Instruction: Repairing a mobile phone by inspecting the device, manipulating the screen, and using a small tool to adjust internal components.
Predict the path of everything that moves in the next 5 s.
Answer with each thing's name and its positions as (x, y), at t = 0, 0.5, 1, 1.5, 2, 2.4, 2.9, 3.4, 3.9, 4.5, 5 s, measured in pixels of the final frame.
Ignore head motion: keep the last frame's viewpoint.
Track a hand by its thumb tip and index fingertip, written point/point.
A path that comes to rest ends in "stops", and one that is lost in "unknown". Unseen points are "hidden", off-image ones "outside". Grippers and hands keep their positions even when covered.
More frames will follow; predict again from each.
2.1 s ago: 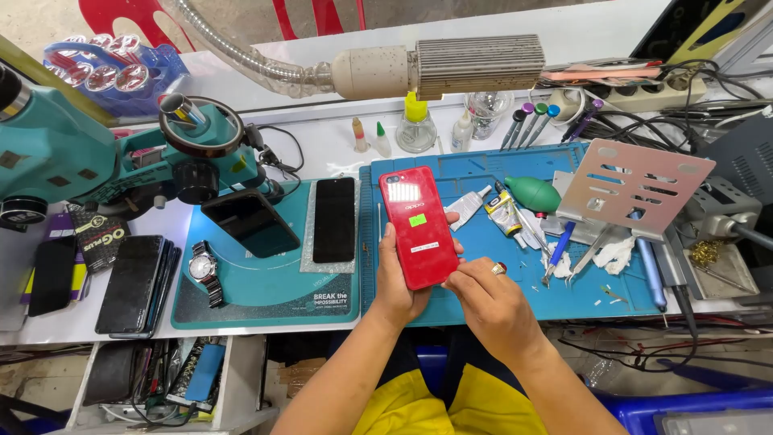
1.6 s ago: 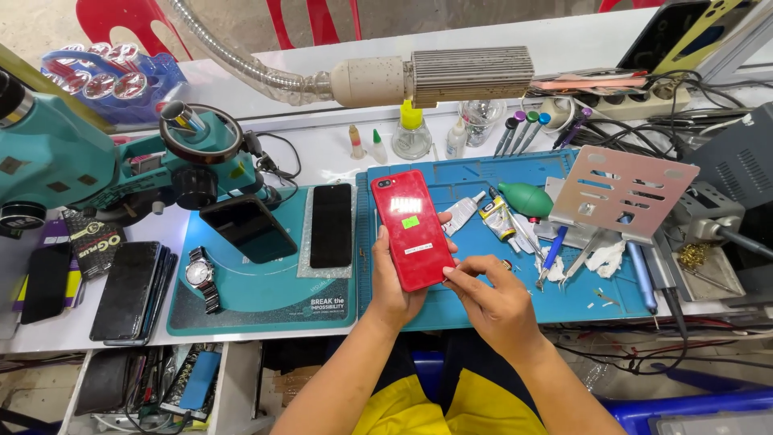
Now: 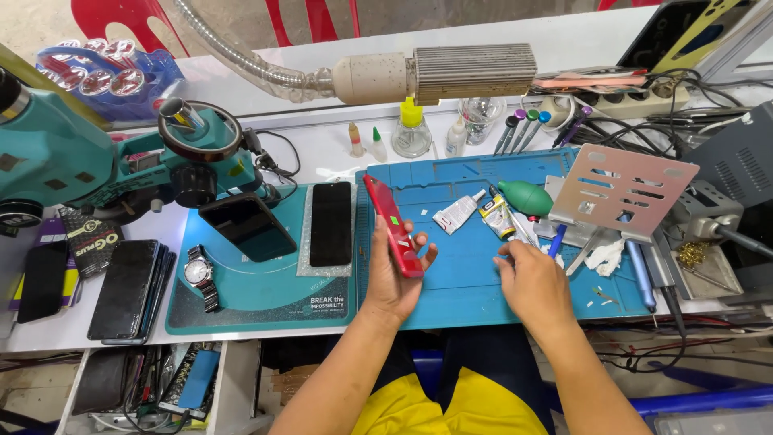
red smartphone: (393, 226) (410, 228) (411, 232) (413, 231) (414, 232) (421, 231) (426, 236) (411, 231) (423, 236) (392, 223) (396, 226)
left hand: (378, 217)/(400, 215) (436, 245)/(392, 214) (453, 254)/(396, 217) (454, 253)/(399, 212) (455, 254)/(403, 216) (451, 246)/(408, 214) (449, 252)/(415, 220) (444, 247)/(390, 211) (449, 256)/(407, 221) (419, 236)/(372, 205) (416, 237)/(374, 204)
right hand: (501, 262)/(503, 257) (465, 268)/(470, 238) (462, 271)/(471, 239) (463, 270)/(473, 238) (464, 270)/(475, 239) (461, 256)/(479, 227) (479, 247)/(487, 242) (470, 256)/(490, 223) (483, 245)/(491, 231) (502, 277)/(493, 273) (506, 275)/(507, 276)

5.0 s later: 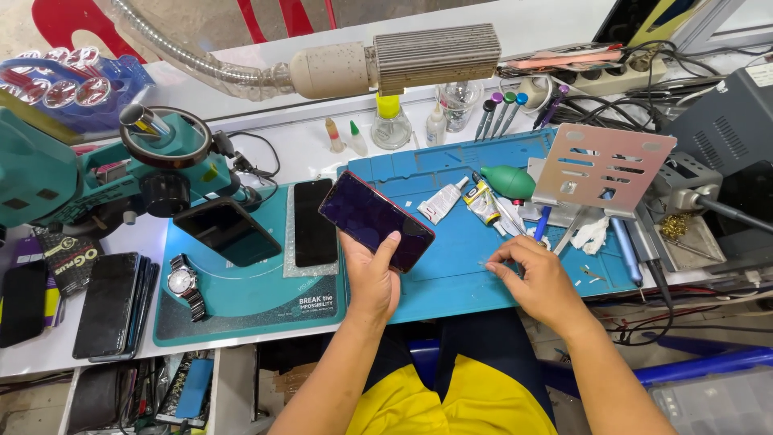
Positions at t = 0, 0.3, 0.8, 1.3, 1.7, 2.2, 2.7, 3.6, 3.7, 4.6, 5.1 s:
red smartphone: (376, 221) (379, 221) (378, 223) (397, 230) (395, 235) (396, 233) (399, 234) (394, 238) (396, 236) (395, 246) (408, 244)
left hand: (397, 232)/(352, 201) (399, 230)/(356, 200) (400, 231)/(361, 203) (430, 240)/(387, 211) (434, 241)/(387, 215) (433, 244)/(385, 215) (427, 239)/(384, 211) (408, 236)/(383, 217) (408, 234)/(383, 217) (421, 234)/(389, 219) (418, 240)/(399, 224)
right hand: (491, 262)/(491, 263) (494, 258)/(494, 273) (497, 244)/(492, 241) (442, 254)/(433, 226) (436, 264)/(431, 235) (438, 264)/(433, 236) (439, 246)/(439, 235) (495, 244)/(500, 246) (495, 258)/(500, 263) (436, 253)/(429, 241) (439, 231)/(438, 232)

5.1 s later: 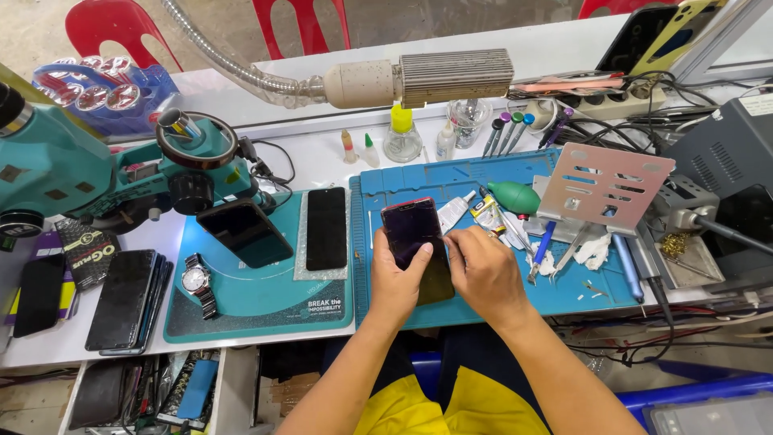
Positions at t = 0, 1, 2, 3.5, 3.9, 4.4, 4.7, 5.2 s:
red smartphone: (418, 250) (408, 260) (419, 261) (412, 278) (415, 275) (415, 275) (414, 276) (426, 274)
left hand: (428, 246)/(410, 231) (413, 231)/(393, 227) (425, 234)/(408, 229) (419, 238)/(412, 241) (416, 235)/(411, 244) (416, 235)/(410, 244) (421, 236)/(410, 247) (426, 240)/(423, 246)
right hand: (447, 238)/(447, 240) (466, 265)/(465, 260) (435, 250)/(436, 233) (470, 265)/(468, 258) (438, 254)/(432, 230) (438, 255)/(435, 229) (440, 257)/(437, 233) (445, 243)/(442, 226)

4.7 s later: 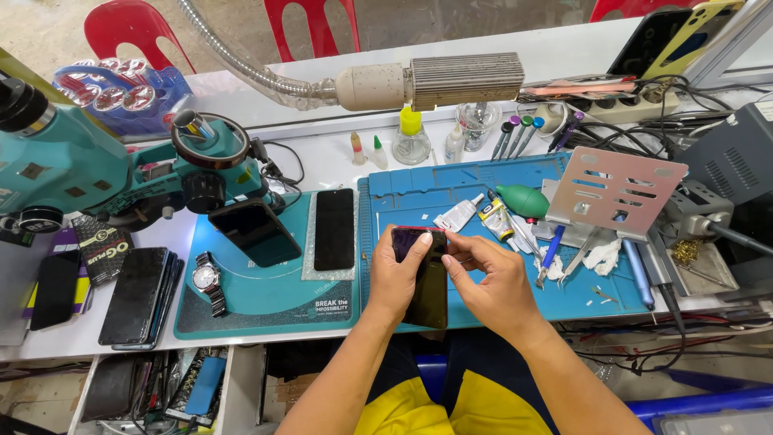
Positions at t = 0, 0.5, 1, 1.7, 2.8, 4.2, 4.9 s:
red smartphone: (422, 275) (434, 273) (435, 271) (439, 272) (458, 277) (462, 282) (450, 282)
left hand: (429, 236)/(418, 247) (433, 240)/(431, 246) (433, 244)/(428, 248) (441, 248)/(433, 251) (456, 259)/(462, 245) (468, 266)/(470, 255) (458, 266)/(455, 244)
right hand: (447, 257)/(445, 233) (452, 243)/(450, 226) (478, 225)/(474, 232) (476, 229)/(474, 231) (464, 246)/(459, 222) (457, 242)/(462, 232) (462, 239)/(455, 241)

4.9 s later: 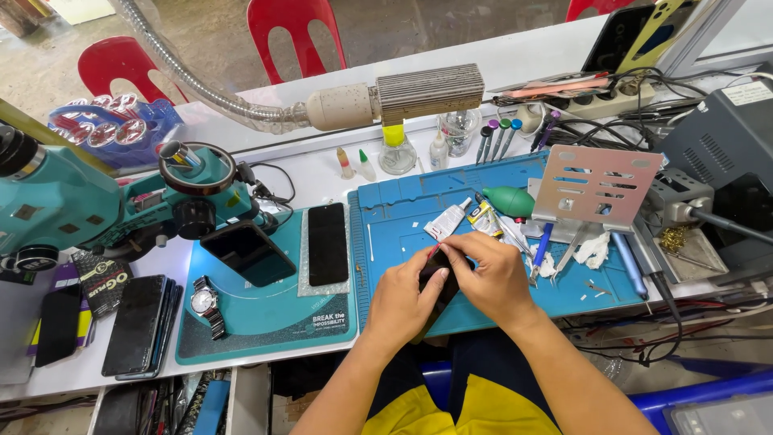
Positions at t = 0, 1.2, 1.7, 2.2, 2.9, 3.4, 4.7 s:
right hand: (445, 244)/(439, 247) (444, 250)/(443, 236) (452, 248)/(446, 239) (452, 260)/(449, 251) (451, 251)/(447, 239) (464, 237)/(456, 241) (452, 243)/(444, 241)

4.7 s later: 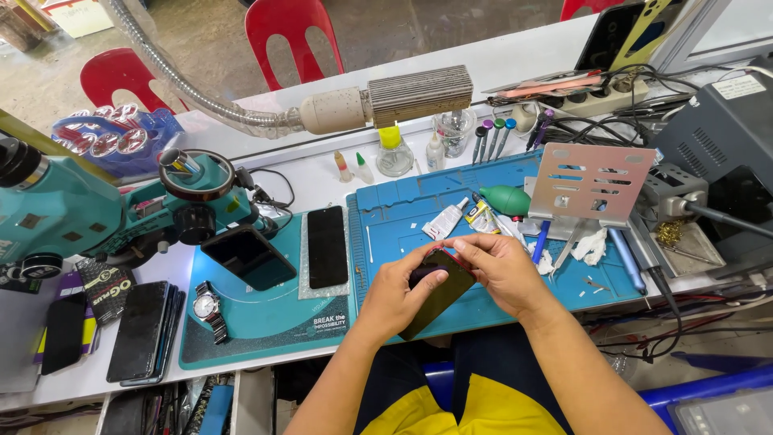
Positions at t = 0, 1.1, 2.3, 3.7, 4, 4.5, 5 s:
red smartphone: (435, 288) (421, 292) (415, 267) (459, 253) (439, 257) (406, 253) (408, 253)
left hand: (442, 272)/(444, 244) (415, 253)/(413, 224) (383, 242)/(423, 235) (420, 264)/(428, 249) (445, 276)/(431, 255) (432, 261)/(397, 242) (433, 259)/(401, 233)
right hand: (450, 242)/(442, 240) (483, 237)/(489, 232) (498, 265)/(514, 269) (513, 233)/(519, 211) (458, 259)/(460, 231) (446, 286)/(442, 256) (445, 291)/(442, 258)

